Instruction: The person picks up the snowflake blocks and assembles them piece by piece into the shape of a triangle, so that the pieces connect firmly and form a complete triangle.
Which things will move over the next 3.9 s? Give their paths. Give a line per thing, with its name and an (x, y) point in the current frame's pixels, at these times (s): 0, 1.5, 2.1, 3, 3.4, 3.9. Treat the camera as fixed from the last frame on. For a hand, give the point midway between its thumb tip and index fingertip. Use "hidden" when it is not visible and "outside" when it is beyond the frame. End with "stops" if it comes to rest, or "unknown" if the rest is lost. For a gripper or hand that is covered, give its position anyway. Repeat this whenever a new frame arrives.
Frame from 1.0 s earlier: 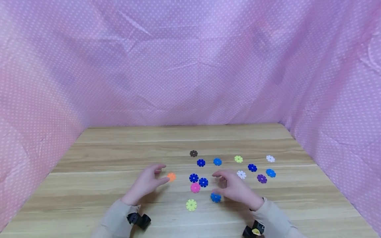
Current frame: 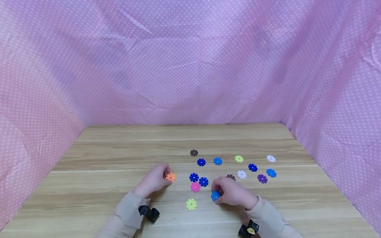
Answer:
orange snowflake block: (171, 177) (186, 168) stops
light blue snowflake block: (215, 196) (194, 165) (195, 167) stops
left hand: (169, 182) (184, 171) (185, 174) (185, 177) (186, 178) (186, 174)
right hand: (213, 201) (192, 164) (192, 167) stops

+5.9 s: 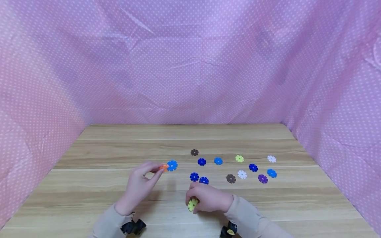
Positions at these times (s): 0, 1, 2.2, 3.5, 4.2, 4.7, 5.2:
orange snowflake block: (164, 167) (173, 169) (183, 171) (187, 173) (186, 172) (180, 176) (176, 175)
light blue snowflake block: (172, 165) (180, 167) (191, 171) (195, 175) (194, 173) (189, 176) (185, 174)
yellow-green snowflake block: (193, 205) (198, 179) (201, 170) (203, 172) (201, 170) (197, 173) (193, 172)
left hand: (162, 171) (171, 173) (182, 174) (188, 177) (189, 175) (195, 176) (191, 175)
right hand: (188, 212) (196, 183) (199, 170) (203, 176) (201, 173) (195, 174) (201, 169)

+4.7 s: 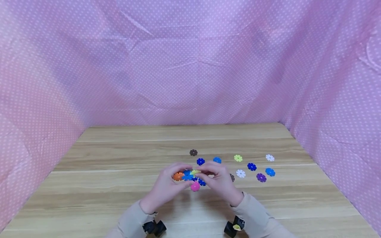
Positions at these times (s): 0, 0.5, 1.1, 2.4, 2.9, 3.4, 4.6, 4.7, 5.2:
dark blue snowflake block: (202, 182) (202, 182) (202, 182) (206, 171) (206, 169) (202, 171) (201, 173) stops
right hand: (193, 175) (199, 169) (198, 179) (201, 176) (203, 172) (200, 173) (200, 175) stops

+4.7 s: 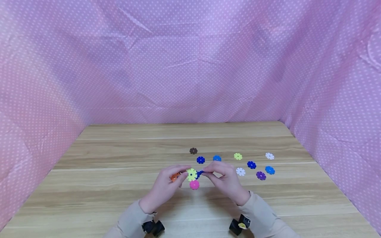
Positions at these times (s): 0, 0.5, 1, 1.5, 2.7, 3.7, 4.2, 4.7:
orange snowflake block: (175, 177) (176, 179) (179, 179) (178, 178) (155, 172) (156, 173) (160, 174) (165, 174)
light blue snowflake block: hidden hidden hidden (185, 176) (160, 168) (162, 170) (166, 170) (171, 171)
yellow-green snowflake block: (191, 175) (192, 176) (195, 177) (193, 175) (168, 166) (169, 168) (174, 168) (179, 170)
dark blue snowflake block: (202, 172) (201, 174) (201, 175) (201, 173) (176, 163) (177, 165) (182, 166) (187, 168)
pink snowflake block: (194, 185) (194, 185) (194, 185) (194, 185) (194, 184) (195, 185) (200, 174) (200, 165)
left hand: (189, 173) (190, 174) (193, 174) (195, 178) (168, 169) (168, 170) (174, 170) (179, 172)
right hand: (200, 175) (199, 177) (200, 178) (198, 176) (189, 187) (193, 190) (197, 176) (198, 166)

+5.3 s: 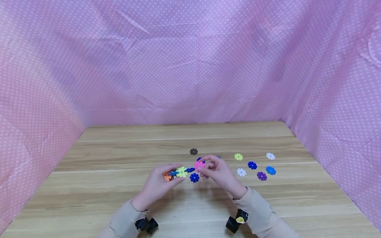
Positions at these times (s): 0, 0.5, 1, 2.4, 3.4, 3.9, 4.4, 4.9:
orange snowflake block: (168, 177) (168, 176) (171, 178) (180, 189) (181, 185) (175, 173) stops
light blue snowflake block: (174, 174) (174, 174) (177, 175) hidden (183, 177) (175, 165) stops
yellow-green snowflake block: (182, 172) (182, 172) (185, 174) (192, 177) (186, 169) (175, 157) stops
dark blue snowflake block: (190, 170) (190, 170) (192, 172) (198, 171) (189, 161) (176, 149) stops
pink snowflake block: (200, 166) (199, 168) (200, 170) (204, 167) (191, 154) (176, 143) stops
left hand: (183, 174) (183, 175) (185, 176) (190, 178) (180, 176) (171, 164) stops
right hand: (197, 168) (197, 169) (196, 171) (203, 165) (197, 157) (191, 171) (190, 179) (191, 181)

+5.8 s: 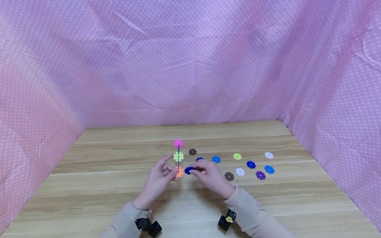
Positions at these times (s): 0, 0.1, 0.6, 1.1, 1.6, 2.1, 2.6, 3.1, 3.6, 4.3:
orange snowflake block: (179, 172) (179, 172) (182, 171) (185, 173) (186, 175) (184, 173) (183, 173) stops
right hand: (187, 173) (187, 172) (189, 171) (191, 174) (191, 175) (194, 173) (212, 168) (224, 172) (226, 178) (227, 179)

